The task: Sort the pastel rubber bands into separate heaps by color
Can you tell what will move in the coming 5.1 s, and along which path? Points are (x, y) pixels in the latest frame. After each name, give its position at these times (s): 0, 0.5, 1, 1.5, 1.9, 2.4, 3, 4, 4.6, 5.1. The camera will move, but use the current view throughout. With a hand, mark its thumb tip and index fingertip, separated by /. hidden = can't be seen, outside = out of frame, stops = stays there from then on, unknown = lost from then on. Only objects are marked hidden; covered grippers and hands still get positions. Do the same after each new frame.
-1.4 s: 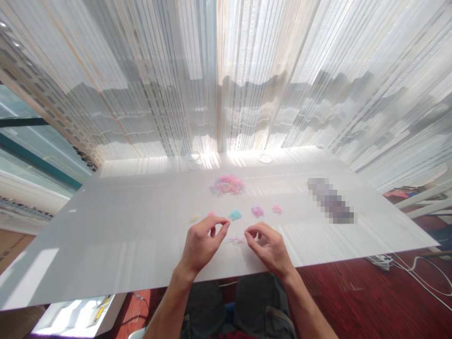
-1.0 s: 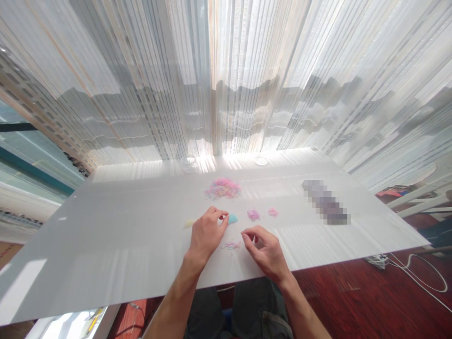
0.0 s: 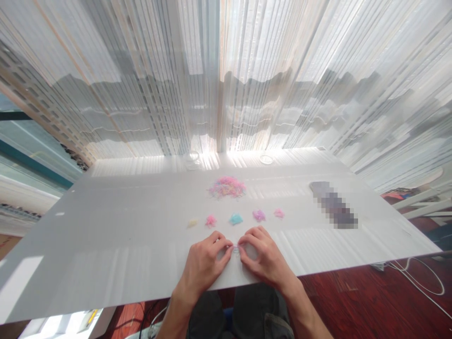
light pink rubber band: hidden hidden hidden hidden hidden (240, 245) (248, 233) (286, 212) hidden hidden
right hand: (243, 247)/(238, 247) (243, 246)/(242, 250) (243, 248)/(240, 245) (244, 243)/(243, 246) (245, 243)/(244, 244) (244, 244)/(243, 246) (251, 235)/(250, 237) (290, 213)/(287, 214) (244, 243)/(239, 244) (241, 247)/(239, 244)

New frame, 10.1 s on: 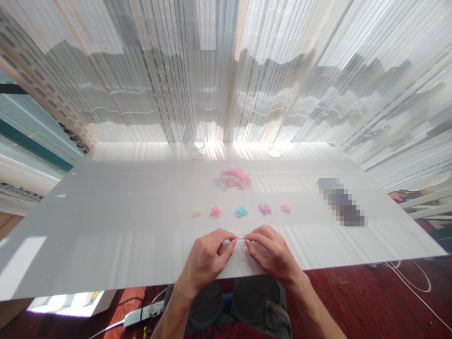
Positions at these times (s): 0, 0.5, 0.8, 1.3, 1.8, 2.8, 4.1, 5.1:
light pink rubber band: (243, 238) (256, 221) (265, 216) (286, 209) (284, 210) (282, 210) hidden hidden
left hand: (234, 242)/(237, 243) (234, 242)/(237, 242) (233, 242)/(236, 242) (234, 242)/(236, 243) (234, 242)/(236, 243) (234, 243)/(236, 244) (234, 238)/(236, 237) (242, 239)/(244, 236)
right hand: (248, 241)/(243, 242) (263, 226)/(258, 226) (268, 220)/(265, 221) (288, 209)/(289, 210) (285, 211)/(286, 209) (283, 212)/(280, 212) (247, 238)/(245, 240) (250, 237)/(246, 239)

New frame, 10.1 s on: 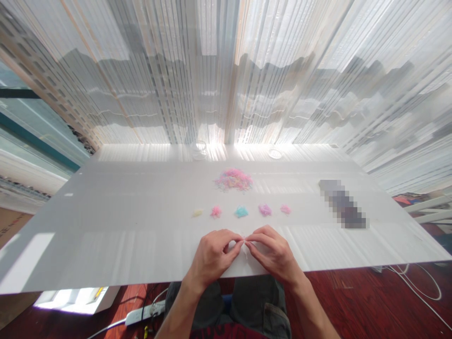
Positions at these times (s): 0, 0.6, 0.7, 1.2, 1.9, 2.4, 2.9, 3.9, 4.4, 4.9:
yellow rubber band: hidden (243, 240) (243, 240) (242, 239) (195, 213) (195, 212) hidden hidden hidden hidden
left hand: (241, 241)/(243, 244) (240, 241)/(242, 244) (240, 241)/(241, 244) (240, 240)/(242, 242) (189, 216)/(188, 214) (189, 216)/(190, 213) (209, 226)/(212, 225) (240, 247)/(240, 251) (241, 247)/(242, 248) (241, 246)/(243, 245)

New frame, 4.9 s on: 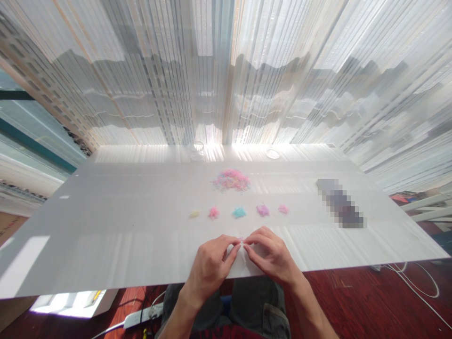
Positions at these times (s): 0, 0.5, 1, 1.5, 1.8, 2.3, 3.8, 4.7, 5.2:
yellow rubber band: hidden hidden hidden hidden hidden hidden (240, 242) (202, 216) (194, 212)
left hand: (238, 246)/(241, 246) (238, 245)/(240, 245) (238, 246)/(242, 246) (237, 245)/(240, 245) (238, 245)/(240, 244) (237, 247)/(240, 245) (237, 245)/(239, 246) (199, 220)/(200, 221) (190, 215)/(191, 214)

